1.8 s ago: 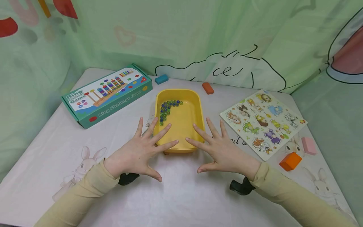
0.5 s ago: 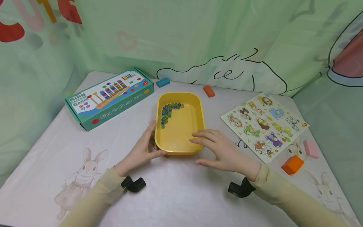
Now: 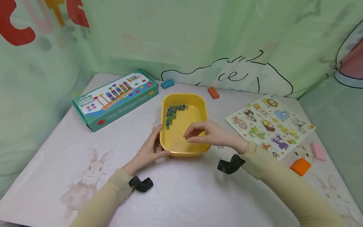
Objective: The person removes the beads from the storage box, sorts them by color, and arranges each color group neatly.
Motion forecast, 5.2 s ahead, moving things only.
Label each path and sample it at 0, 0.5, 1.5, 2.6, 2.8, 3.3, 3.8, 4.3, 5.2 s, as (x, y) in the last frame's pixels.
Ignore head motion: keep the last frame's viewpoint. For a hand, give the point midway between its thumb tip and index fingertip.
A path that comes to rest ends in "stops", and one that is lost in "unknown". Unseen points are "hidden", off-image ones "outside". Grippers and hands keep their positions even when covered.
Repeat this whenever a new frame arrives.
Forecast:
green glass bead: (168, 127) (168, 127) (168, 129) (170, 162) (167, 169) stops
right hand: (195, 139) (178, 123) (176, 128) (177, 163) (175, 170) (174, 169) (173, 170) (175, 173) (178, 124)

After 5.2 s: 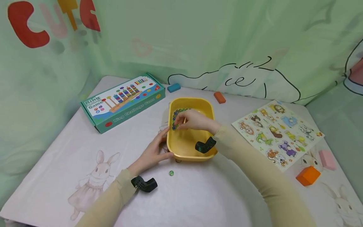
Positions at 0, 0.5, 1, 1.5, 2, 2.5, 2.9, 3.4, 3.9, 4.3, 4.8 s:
blue glass bead: (174, 128) (174, 128) (175, 130) (184, 128) (186, 142) (176, 173) (170, 184) stops
right hand: (185, 127) (182, 128) (183, 131) (192, 130) (194, 144) (185, 174) (179, 185) (178, 185) (178, 183) (184, 143) (186, 128)

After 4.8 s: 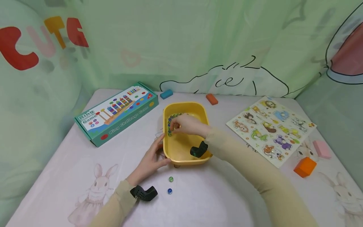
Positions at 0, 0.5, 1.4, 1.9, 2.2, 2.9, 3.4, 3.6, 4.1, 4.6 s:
green glass bead: (170, 134) (170, 134) (177, 139) (182, 159) (179, 173) (177, 179) stops
right hand: (180, 132) (178, 134) (186, 139) (190, 160) (187, 175) (185, 180) (183, 180) (185, 181) (187, 186) (183, 148)

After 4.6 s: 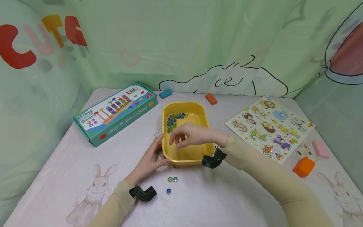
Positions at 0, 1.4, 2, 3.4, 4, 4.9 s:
blue glass bead: hidden (170, 135) (178, 142) (176, 189) (173, 190) (173, 191)
right hand: (182, 147) (177, 135) (186, 141) (184, 190) (181, 191) (186, 189)

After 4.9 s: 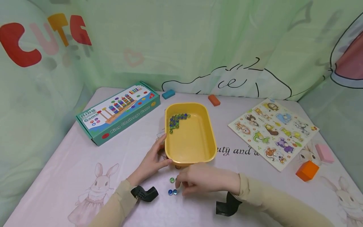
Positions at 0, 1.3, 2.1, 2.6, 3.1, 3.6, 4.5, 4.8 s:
green glass bead: hidden hidden (173, 134) (182, 135) (186, 143) (187, 157) (183, 181) (182, 180)
right hand: (188, 190) (183, 131) (181, 136) (190, 136) (195, 145) (197, 159) (191, 181) (190, 181)

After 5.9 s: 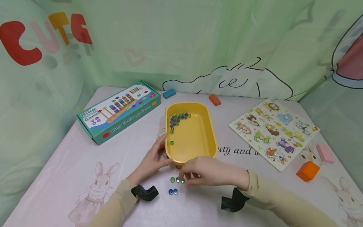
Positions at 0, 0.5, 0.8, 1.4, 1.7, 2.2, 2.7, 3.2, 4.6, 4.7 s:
green glass bead: (172, 143) (172, 143) (172, 143) (172, 143) (172, 143) (172, 142) (176, 142) (184, 157) (189, 180) (189, 180)
right hand: (191, 183) (189, 150) (185, 140) (181, 139) (179, 142) (182, 143) (187, 143) (194, 158) (196, 182) (196, 182)

